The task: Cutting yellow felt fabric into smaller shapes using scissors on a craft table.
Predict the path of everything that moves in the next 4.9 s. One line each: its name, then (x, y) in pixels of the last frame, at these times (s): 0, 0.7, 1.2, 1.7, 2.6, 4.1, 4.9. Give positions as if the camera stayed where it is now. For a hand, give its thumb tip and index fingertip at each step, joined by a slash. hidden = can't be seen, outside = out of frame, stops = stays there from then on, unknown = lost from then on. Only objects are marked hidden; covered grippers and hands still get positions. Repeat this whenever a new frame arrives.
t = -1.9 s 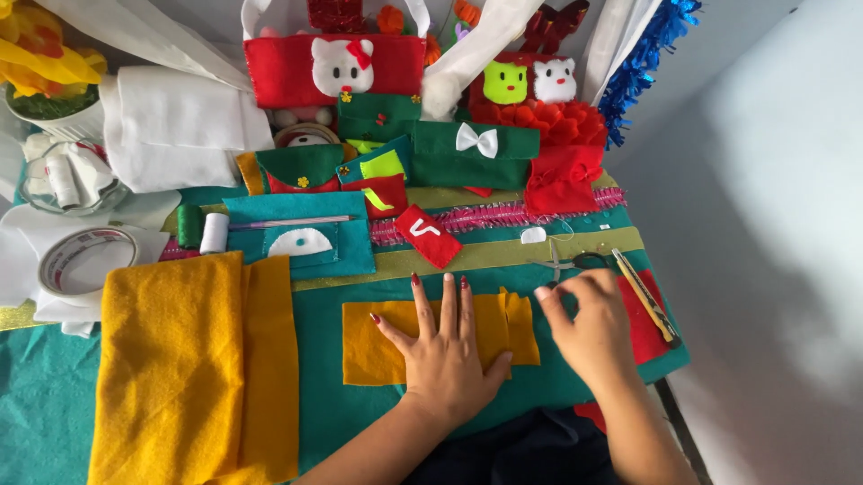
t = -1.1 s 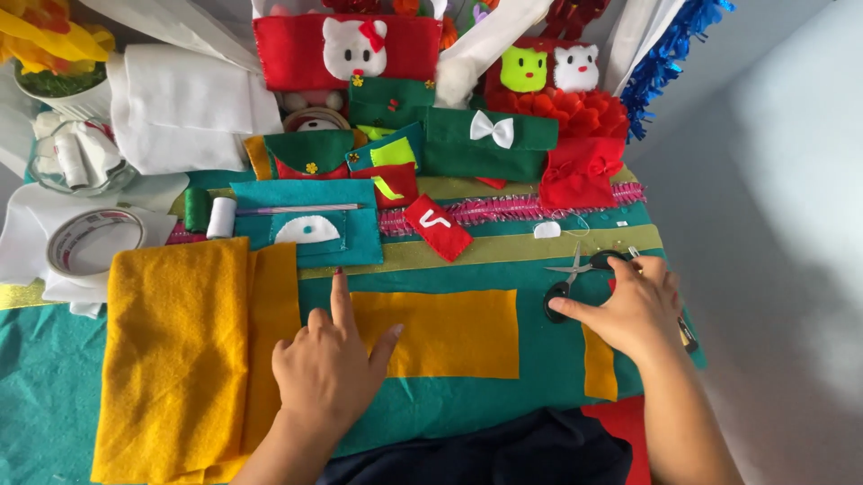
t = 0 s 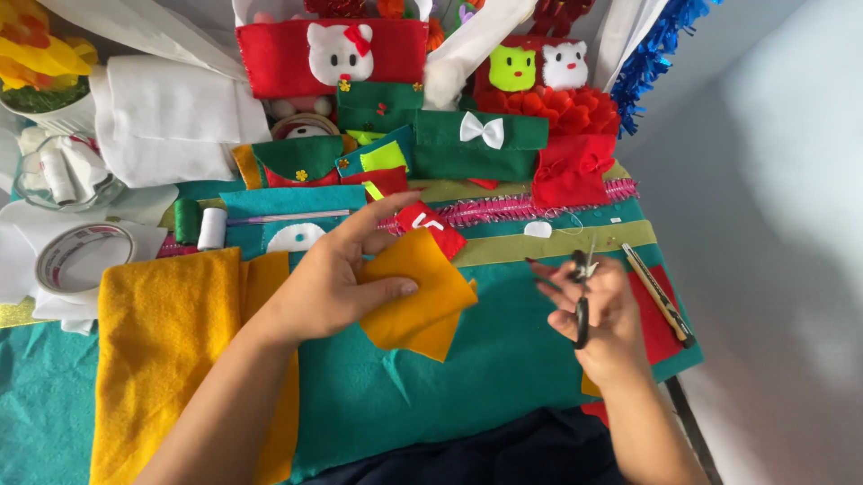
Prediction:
black-handled scissors: (585, 286) (567, 279) (522, 433) (510, 407) (516, 403) (519, 409) (507, 387)
yellow felt rectangle: (415, 294) (441, 288) (444, 287) (446, 297) (448, 301) stops
left hand: (415, 283)/(422, 199) (422, 314)/(399, 259) (444, 359)/(445, 322) (464, 370)/(473, 347) (470, 368)/(475, 353) (467, 374)/(469, 336) (468, 381)/(469, 334)
right hand: (553, 318)/(574, 272) (539, 296)/(548, 299) (512, 429)/(525, 474) (499, 405)/(501, 449) (511, 405)/(513, 449) (509, 413)/(515, 456) (504, 385)/(496, 433)

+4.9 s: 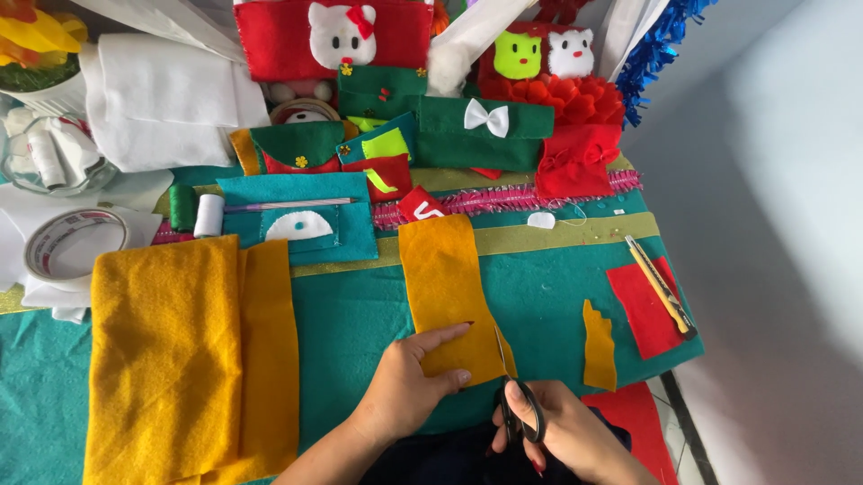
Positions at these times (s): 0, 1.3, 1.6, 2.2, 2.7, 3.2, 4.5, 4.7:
black-handled scissors: (508, 380) (512, 388) (511, 385) (505, 366) (505, 368) (507, 368) (497, 347) (497, 347)
right hand: (505, 378)/(497, 427) (501, 386)/(506, 429) (502, 384)/(503, 430) (498, 365)/(493, 407) (492, 369)/(496, 409) (492, 369)/(499, 406) (482, 348)/(491, 383) (480, 349)/(485, 381)

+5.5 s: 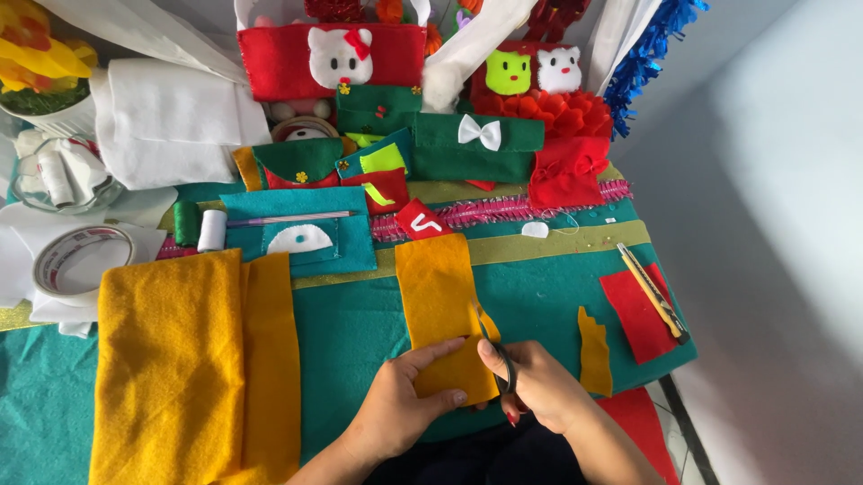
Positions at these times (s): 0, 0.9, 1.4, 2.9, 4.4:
yellow felt rectangle: (442, 321) (441, 328) (443, 329) (443, 339) (442, 340)
left hand: (466, 393)/(464, 340) (466, 405)/(464, 349) (457, 383)/(445, 316) (450, 355)/(437, 275) (450, 359)/(436, 276)
right hand: (481, 342)/(481, 376) (471, 343)/(482, 379) (472, 348)/(506, 380) (478, 366)/(501, 387) (483, 363)/(509, 387)

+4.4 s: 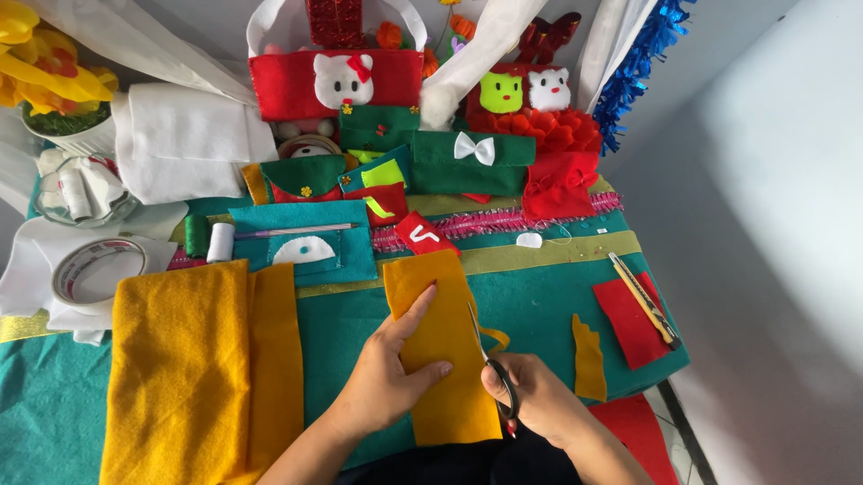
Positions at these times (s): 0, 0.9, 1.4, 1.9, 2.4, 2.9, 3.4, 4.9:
black-handled scissors: (488, 360) (486, 348) (485, 349) (487, 350) (491, 338) (491, 337) (491, 333) (494, 318)
yellow felt rectangle: (440, 346) (442, 349) (444, 351) (444, 350) (450, 359) (450, 356) (450, 355) (458, 364)
left hand: (447, 364)/(433, 284) (451, 371)/(437, 288) (452, 371)/(438, 287) (454, 373)/(440, 289) (458, 384)/(448, 296) (458, 384)/(448, 297) (458, 383)/(448, 295) (466, 396)/(457, 303)
right hand: (479, 369)/(505, 393) (474, 357)/(498, 383) (474, 357)/(496, 381) (477, 358)/(496, 383) (484, 347)/(502, 370) (483, 346)/(501, 370) (481, 341)/(501, 368) (486, 326)/(498, 352)

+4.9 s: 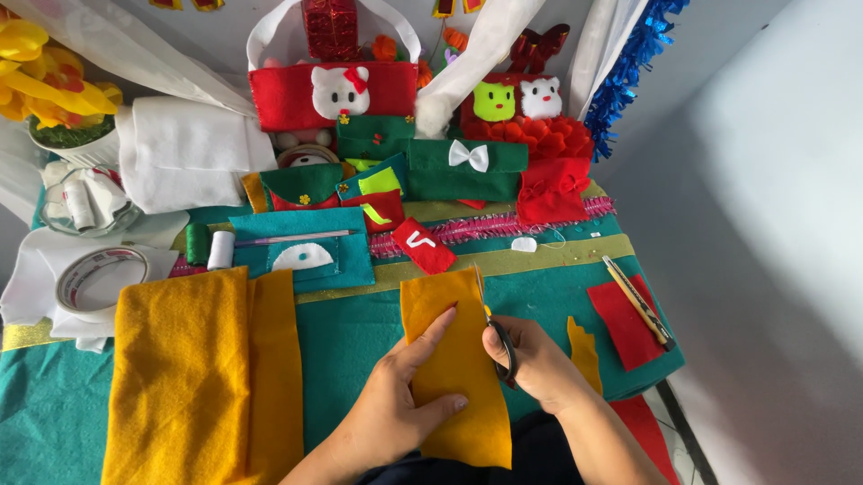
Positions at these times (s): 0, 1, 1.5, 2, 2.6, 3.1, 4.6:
black-handled scissors: (491, 322) (500, 313) (517, 314) (543, 368) (536, 373) stops
yellow felt rectangle: (456, 366) (451, 364) (455, 380) (427, 373) (432, 382) (432, 383) (447, 395)
left hand: (464, 398)/(454, 307) (459, 393)/(448, 306) (460, 401)/(443, 298) (410, 380)/(439, 324) (417, 391)/(452, 342) (418, 392)/(454, 345) (426, 411)/(470, 362)
right hand: (483, 330)/(496, 355) (490, 324)/(505, 351) (490, 343)/(492, 310) (572, 391)/(533, 411) (569, 403)/(542, 417) (565, 404)/(553, 418) (561, 404)/(545, 416)

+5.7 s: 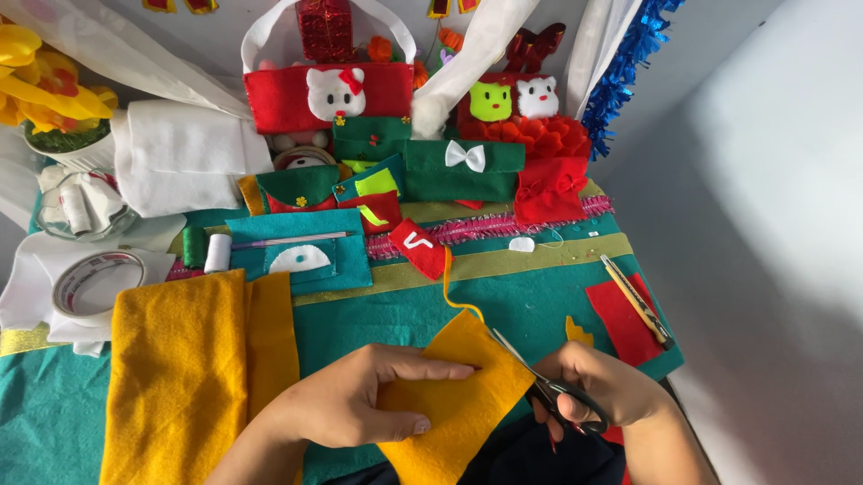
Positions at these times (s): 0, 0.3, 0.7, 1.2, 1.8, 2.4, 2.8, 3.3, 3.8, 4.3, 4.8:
yellow felt rectangle: (450, 399) (448, 396) (458, 409) (462, 411) (458, 408) (457, 410) (461, 412) (459, 409) (459, 407) (458, 412) (455, 414)
left hand: (426, 423)/(472, 371) (423, 420)/(470, 368) (433, 436)/(484, 387) (438, 438)/(488, 390) (437, 435)/(487, 384) (433, 437)/(493, 374) (441, 443)/(500, 378) (439, 441)/(498, 371) (440, 441)/(499, 355) (438, 454)/(497, 367) (437, 449)/(496, 362)
right hand: (567, 399)/(544, 421) (580, 411)/(562, 418) (570, 405)/(545, 428) (558, 399)/(545, 429) (561, 406)/(544, 425) (559, 406)/(542, 425) (563, 405)/(528, 420) (557, 406)/(538, 423) (555, 406)/(545, 422) (558, 407)/(526, 421) (549, 406)/(525, 419)

